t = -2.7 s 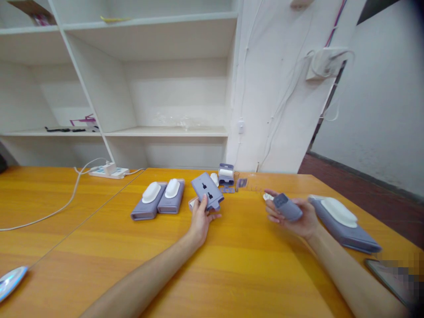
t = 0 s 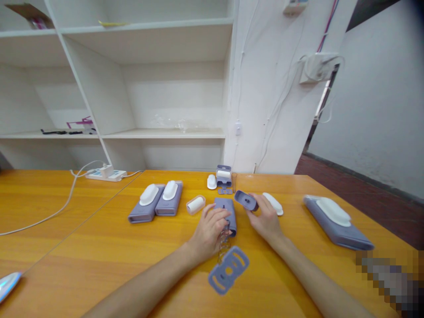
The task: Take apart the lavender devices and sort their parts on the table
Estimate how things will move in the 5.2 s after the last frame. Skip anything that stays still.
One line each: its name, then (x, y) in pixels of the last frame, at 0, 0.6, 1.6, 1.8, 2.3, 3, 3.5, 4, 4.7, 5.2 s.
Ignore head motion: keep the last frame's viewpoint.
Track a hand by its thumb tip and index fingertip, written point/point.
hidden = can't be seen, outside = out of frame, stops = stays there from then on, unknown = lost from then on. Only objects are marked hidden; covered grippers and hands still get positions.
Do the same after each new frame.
lavender end cap: (246, 201) (248, 205) (249, 205) (249, 205) (249, 205) (249, 205) (248, 205) (248, 206) (228, 198) (225, 202)
metal coil spring: (224, 245) hidden hidden hidden hidden (200, 238) stops
lavender slotted plate: (229, 270) (225, 188) (232, 210) (232, 212) (238, 205) (238, 226) stops
white roller in clear cover: (196, 205) (196, 205) (196, 205) (196, 205) (196, 205) (196, 205) (201, 200) (215, 197) (222, 217) (221, 217)
left hand: (226, 229)/(230, 223) (213, 216)/(216, 207) (223, 216)/(224, 210) (224, 217)/(227, 207) (225, 205)/(221, 201) (211, 206)/(208, 205) (199, 204)/(198, 201) (214, 205)/(216, 192) (220, 241)/(221, 204) (219, 234)/(218, 196)
right hand: (247, 207)/(247, 196) (248, 210)/(248, 197) (231, 214)/(235, 219) (230, 218)/(233, 223) (236, 215)/(235, 212) (241, 210)/(244, 221) (249, 208)/(249, 203) (250, 209)/(248, 205) (231, 204)/(232, 204) (236, 203)/(233, 196)

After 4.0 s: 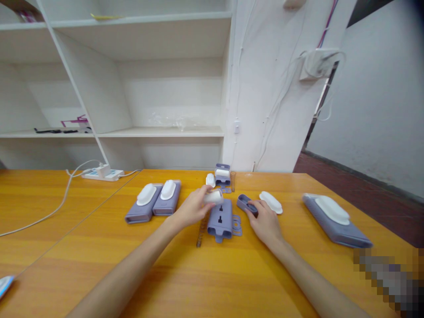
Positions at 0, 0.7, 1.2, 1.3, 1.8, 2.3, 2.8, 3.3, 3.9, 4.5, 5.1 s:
lavender housing with keyhole slots: (221, 218) (221, 218) (221, 218) (221, 218) (221, 218) (221, 225) (222, 225) (222, 225) (222, 225) (227, 221) (244, 210)
lavender end cap: (247, 205) (226, 197) (223, 201) (222, 202) (221, 201) (222, 199) (223, 198) (223, 198) (223, 198) (224, 196) (242, 189)
metal coil spring: (201, 231) (201, 231) (201, 231) (201, 231) (201, 231) (201, 231) (201, 231) (194, 229) (185, 226) (175, 223) (175, 221)
lavender slotted plate: (237, 226) (237, 226) (237, 226) (237, 226) (237, 226) (237, 226) (237, 226) (237, 226) (221, 266) (199, 253) (199, 249)
white roller in clear cover: (213, 197) (220, 217) (219, 217) (220, 216) (219, 217) (222, 214) (222, 214) (222, 214) (222, 214) (227, 212) (245, 202)
white oval brush: (271, 202) (271, 202) (271, 202) (271, 202) (262, 197) (255, 200) (261, 200) stops
left hand: (213, 205)/(214, 191) (219, 241)/(219, 204) (217, 234)/(216, 196) (215, 239)/(214, 195) (215, 243)/(214, 195) (222, 236)/(215, 185) (212, 234)/(206, 192) (218, 240)/(212, 215) (230, 295)/(220, 271) (206, 266)/(208, 244) (207, 263)/(209, 239)
right hand: (249, 208)/(247, 204) (229, 204)/(230, 203) (235, 202)/(232, 196) (234, 204)/(230, 197) (261, 201)/(265, 192) (250, 198)/(253, 187) (222, 230)/(236, 194) (245, 260)/(241, 232) (241, 248)/(239, 239) (241, 221)/(241, 224) (256, 210)/(258, 215)

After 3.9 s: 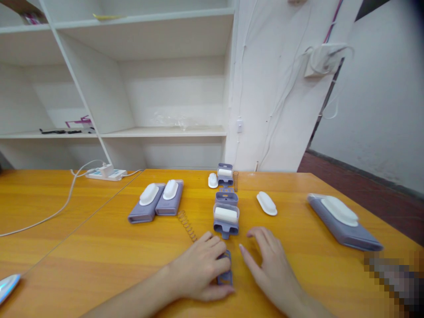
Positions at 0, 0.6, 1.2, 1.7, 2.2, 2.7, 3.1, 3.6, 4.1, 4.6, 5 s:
lavender housing with keyhole slots: (226, 226) (230, 222) (247, 211) (255, 204) (264, 204) (254, 193) (251, 186) (247, 183) (243, 181) (248, 183) (255, 183)
lavender end cap: (227, 198) (227, 197) (245, 189) (252, 185) (260, 186) (253, 177) (249, 172) (246, 170) (243, 169) (247, 170) (254, 170)
metal coil spring: (188, 227) (177, 223) stops
lavender slotted plate: (225, 269) (202, 255) (202, 251) stops
white roller in clear cover: (226, 215) (231, 213) (248, 202) (256, 196) (266, 197) (256, 186) (253, 179) (248, 177) (243, 175) (249, 177) (256, 176)
left hand: (234, 298)/(224, 274) (210, 269)/(211, 246) (210, 265)/(212, 241) stops
right hand: (245, 250)/(243, 241) (245, 222)/(245, 225) (260, 211)/(262, 215) (267, 206)/(269, 211) (275, 207)/(278, 211) (266, 195)/(265, 196) (262, 186)/(262, 186) (252, 184)/(255, 182) (249, 184)/(253, 184) (259, 183)/(258, 184) (267, 183)/(265, 184)

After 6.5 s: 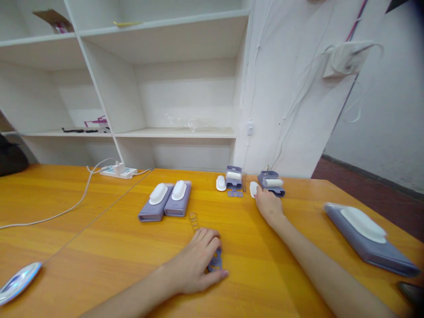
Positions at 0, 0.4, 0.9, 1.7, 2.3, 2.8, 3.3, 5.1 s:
metal coil spring: (194, 222) (224, 225) (227, 211) (292, 186) (288, 193) (289, 196) stops
lavender slotted plate: (215, 260) (252, 267) (267, 294) (264, 285) (261, 280) (242, 244) (242, 224) (282, 204)
left hand: (227, 278)/(224, 255) (265, 300)/(259, 265) outside/(275, 298) outside/(270, 288) outside/(272, 279) (243, 256)/(246, 249) (232, 240)/(233, 228) (240, 248)/(237, 228)
right hand: (258, 195)/(259, 193) (229, 219)/(240, 224) (235, 218)/(235, 217) (297, 191)/(299, 189) (289, 199)/(290, 195) (253, 213)/(249, 212) (241, 240)/(236, 227) unknown

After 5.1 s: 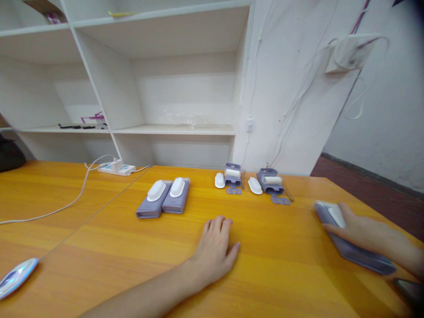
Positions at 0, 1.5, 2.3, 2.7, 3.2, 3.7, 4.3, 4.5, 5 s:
lavender device with white brush: hidden (236, 224) (239, 227) (242, 227) (249, 220) (250, 220) (247, 231) (247, 234) (249, 229)
clear plastic cover: hidden (214, 220) (219, 226) (221, 225) (213, 216) (210, 212) (205, 206) stops
white lint roller: hidden (215, 220) (220, 225) (222, 225) (229, 216) (230, 214) (225, 230) (225, 234) (223, 227)
left hand: (238, 245)/(235, 225) (228, 239)/(221, 203) (235, 252)/(226, 208) (235, 246)/(228, 207) (223, 229)/(221, 204) (220, 217)/(213, 206) (241, 252)/(224, 229) (239, 259)/(223, 231) (236, 249)/(218, 229)

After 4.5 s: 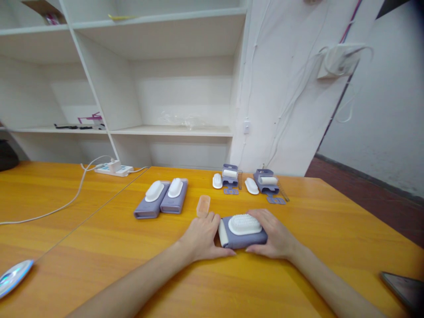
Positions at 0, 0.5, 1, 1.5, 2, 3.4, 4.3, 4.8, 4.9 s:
lavender device with white brush: (243, 231) (245, 226) (248, 223) (247, 223) (246, 224) (244, 227) (238, 222) stops
clear plastic cover: (203, 206) (203, 206) (203, 206) (207, 205) (212, 203) (213, 199) stops
white lint roller: (223, 232) (220, 226) (223, 221) (213, 204) (207, 203) (213, 199) stops
left hand: (236, 257)/(221, 230) (233, 246)/(215, 228) (230, 237)/(216, 219) (216, 214)/(207, 201) (208, 207)/(207, 200) (222, 216)/(222, 203) (241, 244)/(228, 209) stops
right hand: (250, 249)/(247, 216) (248, 242)/(249, 213) (251, 235)/(254, 209) (250, 236)/(253, 209) (249, 238)/(252, 210) (248, 235)/(247, 209) (231, 222)/(247, 196) stops

